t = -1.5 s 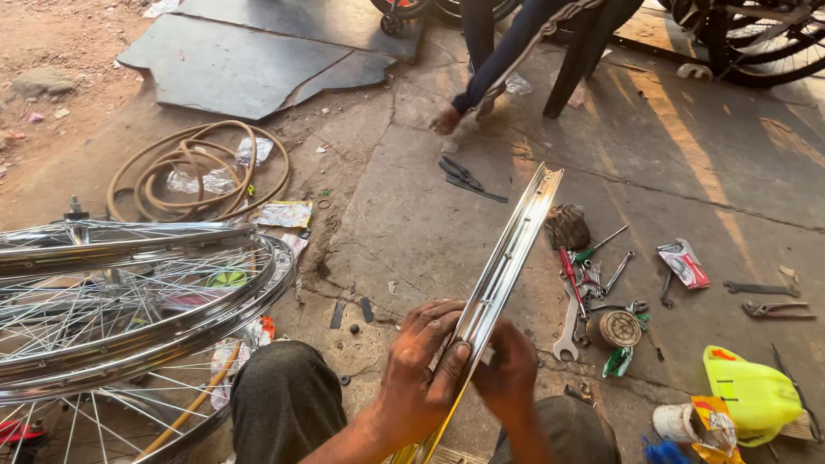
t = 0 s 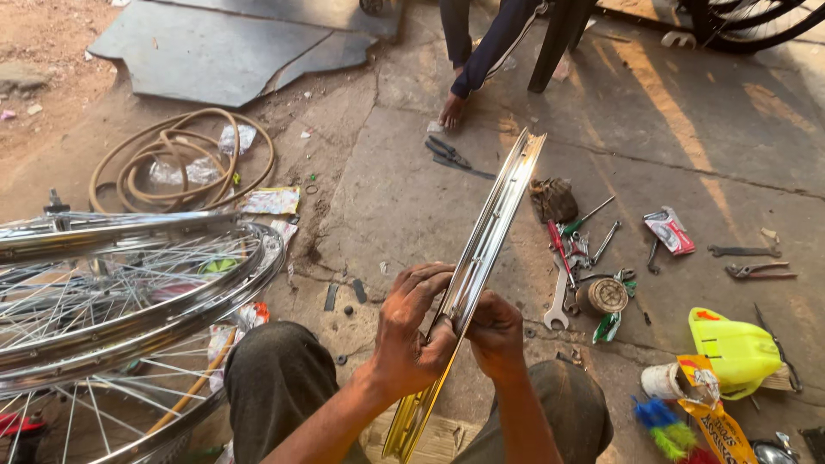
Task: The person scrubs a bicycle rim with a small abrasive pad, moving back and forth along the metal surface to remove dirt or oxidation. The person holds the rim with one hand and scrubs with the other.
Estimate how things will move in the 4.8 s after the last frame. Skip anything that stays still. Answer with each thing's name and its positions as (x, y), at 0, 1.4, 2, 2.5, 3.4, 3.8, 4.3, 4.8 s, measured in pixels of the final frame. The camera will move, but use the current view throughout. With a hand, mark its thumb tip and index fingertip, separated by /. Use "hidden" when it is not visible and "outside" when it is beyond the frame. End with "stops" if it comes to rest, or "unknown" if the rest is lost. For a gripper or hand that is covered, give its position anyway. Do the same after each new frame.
chrome bicycle wheel rim: (465, 289) (461, 278) (450, 275) (454, 281) (464, 281) (474, 269) (468, 248) (478, 261)
left hand: (442, 323)/(451, 276) (450, 277)/(446, 257) (436, 300)/(442, 286) (443, 310)/(447, 285) (449, 312)/(454, 283) (453, 307)/(454, 277) (446, 274)/(452, 254) (455, 289)/(465, 259)
right hand: (462, 324)/(469, 312) (434, 340)/(441, 326) (447, 315)/(453, 298) (451, 329)/(461, 307) (450, 314)/(459, 296) (445, 316)/(450, 300) (488, 297)/(482, 283) (473, 321)/(476, 295)

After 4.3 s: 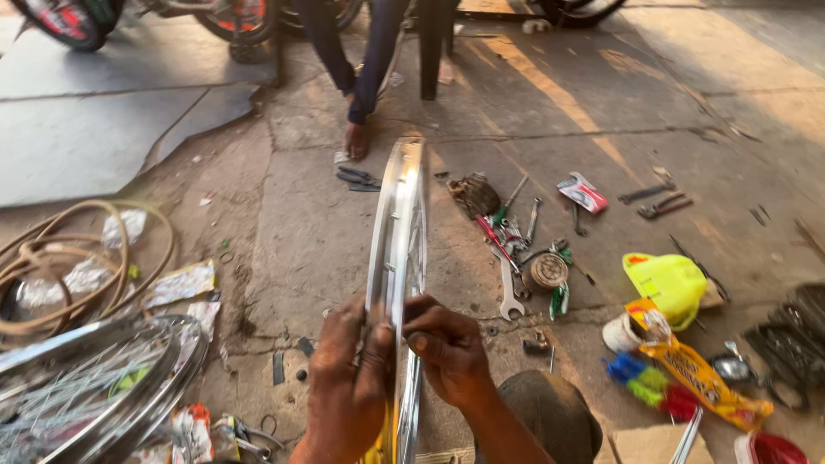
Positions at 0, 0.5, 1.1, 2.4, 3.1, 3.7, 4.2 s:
chrome bicycle wheel rim: (393, 294) (407, 305) (405, 320) (411, 312) (405, 317) (414, 318) (406, 319)
left hand: (375, 330)/(379, 303) (386, 347)/(389, 311) (391, 370)/(390, 330) (397, 362)/(394, 320) (392, 361)/(389, 322) (400, 366)/(399, 326) (392, 369)/(391, 329)
right hand: (425, 341)/(417, 326) (419, 367)/(417, 338) (397, 366)/(405, 343) (386, 387)/(380, 367) (417, 378)/(417, 359) (407, 401)/(387, 368) (393, 386)/(399, 354)

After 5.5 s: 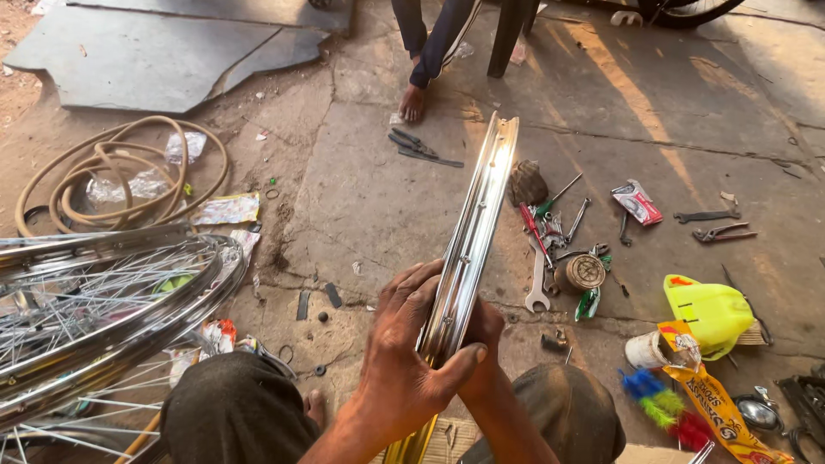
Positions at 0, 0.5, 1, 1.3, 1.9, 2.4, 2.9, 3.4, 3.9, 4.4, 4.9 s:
chrome bicycle wheel rim: (459, 284) (456, 289) (456, 286) (451, 289) (445, 289) (450, 294) (455, 291) (454, 295) (454, 271) (459, 266) (456, 261)
left hand: (476, 353)/(450, 275) (478, 356)/(450, 278) (440, 321)/(446, 283) (443, 321)/(448, 283) (435, 315)/(442, 276) (437, 323)/(446, 284) (439, 321)/(448, 282) (435, 337)/(448, 287) (446, 247)/(453, 233) (458, 259)/(451, 231) (466, 291)/(459, 256)
right hand: (418, 320)/(442, 291) (469, 352)/(460, 322) (434, 338)/(454, 307) (420, 336)/(423, 320) (438, 346)/(448, 329) (421, 332)/(426, 322) (439, 308)/(450, 293) (444, 326)/(452, 315) (455, 267)/(466, 262) (457, 270)/(469, 268) (472, 286)/(468, 265)

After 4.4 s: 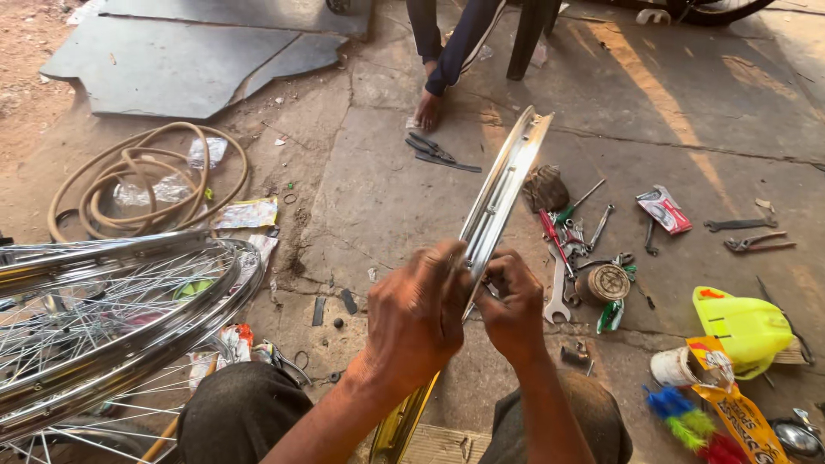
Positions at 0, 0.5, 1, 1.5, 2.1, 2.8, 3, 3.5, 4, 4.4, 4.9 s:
chrome bicycle wheel rim: (468, 273) (464, 269) (469, 272) (475, 275) (478, 283) (457, 280) (454, 281) (456, 281) (450, 296) (465, 305) (456, 307)
small dark scrubbing tool: (492, 290) hidden hidden hidden hidden (484, 270) (479, 297) hidden hidden hidden hidden
left hand: (465, 269)/(458, 240) (475, 301)/(468, 265) (479, 310)/(471, 275) (487, 310)/(474, 280) (482, 325)/(477, 287) (450, 272)/(448, 248) (436, 280)/(434, 238) (466, 337)/(455, 265) (454, 385)/(436, 328) (464, 391)/(451, 332) (457, 389)/(443, 334)
right hand: (467, 276)/(480, 274) (482, 294)/(478, 272) (471, 285)/(470, 262) (499, 298)/(481, 275) (476, 273)/(460, 269) (486, 292)/(491, 275) (465, 279)/(464, 266) (480, 289)/(466, 277) (456, 370)/(447, 317) (443, 372)/(426, 328) (454, 367)/(447, 347)

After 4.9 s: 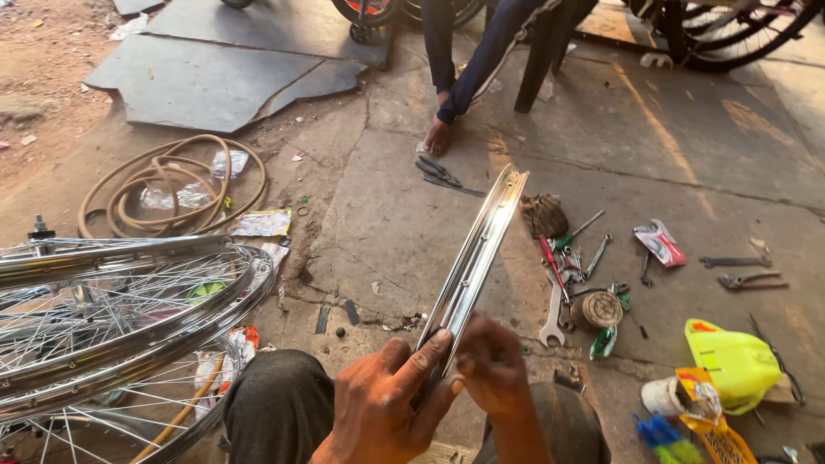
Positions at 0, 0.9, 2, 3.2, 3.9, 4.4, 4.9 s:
chrome bicycle wheel rim: (458, 307) (451, 298) (456, 301) (444, 299) (440, 291) (448, 295) (446, 295)
left hand: (456, 382)/(445, 330) (445, 373)/(433, 329) (450, 374)/(440, 333) (434, 371)/(423, 329) (431, 362)/(419, 325) (441, 371)/(427, 331) (435, 366)/(423, 330)
right hand: (453, 363)/(447, 346) (440, 359)/(442, 343) (453, 359)/(456, 340) (439, 354)/(413, 320) (438, 348)/(433, 318) (450, 346)/(431, 323) (431, 355)/(428, 323)

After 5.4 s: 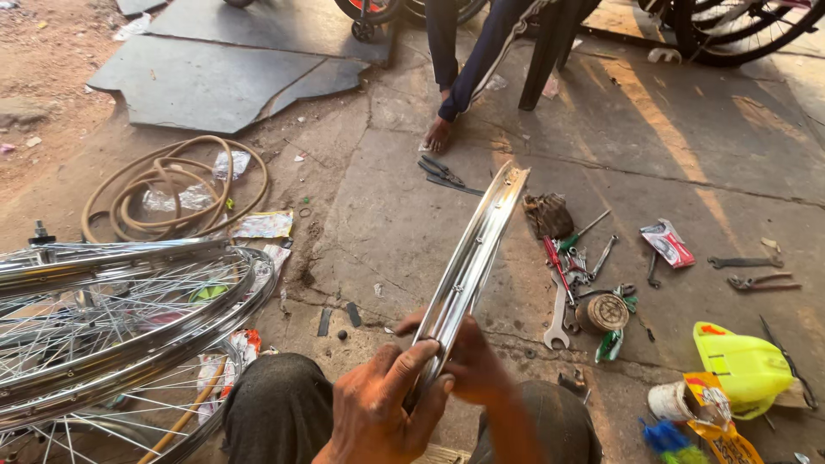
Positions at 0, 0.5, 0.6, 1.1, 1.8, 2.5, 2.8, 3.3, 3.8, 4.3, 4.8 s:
chrome bicycle wheel rim: (452, 304) (450, 312) (449, 315) (448, 314) (438, 312) (442, 309) (453, 310) (444, 307) (450, 304) (445, 312) (451, 317)
left hand: (444, 380)/(429, 340) (417, 354)/(405, 315) (419, 354)/(415, 323) (423, 355)/(423, 326) (415, 347)/(421, 320) (428, 347)/(428, 313) (433, 351)/(434, 311) (425, 345)/(428, 309) (427, 343)/(433, 307) (428, 339)/(432, 309) (422, 367)/(436, 322)
right hand: (418, 359)/(405, 338) (420, 335)/(438, 327) (426, 333)/(436, 324) (440, 341)/(446, 324) (445, 345)/(432, 331) (416, 365)/(420, 347) (449, 371)/(435, 345) (410, 360)/(408, 351) (446, 341)/(433, 320) (423, 331)/(440, 323) (437, 349)/(445, 330)

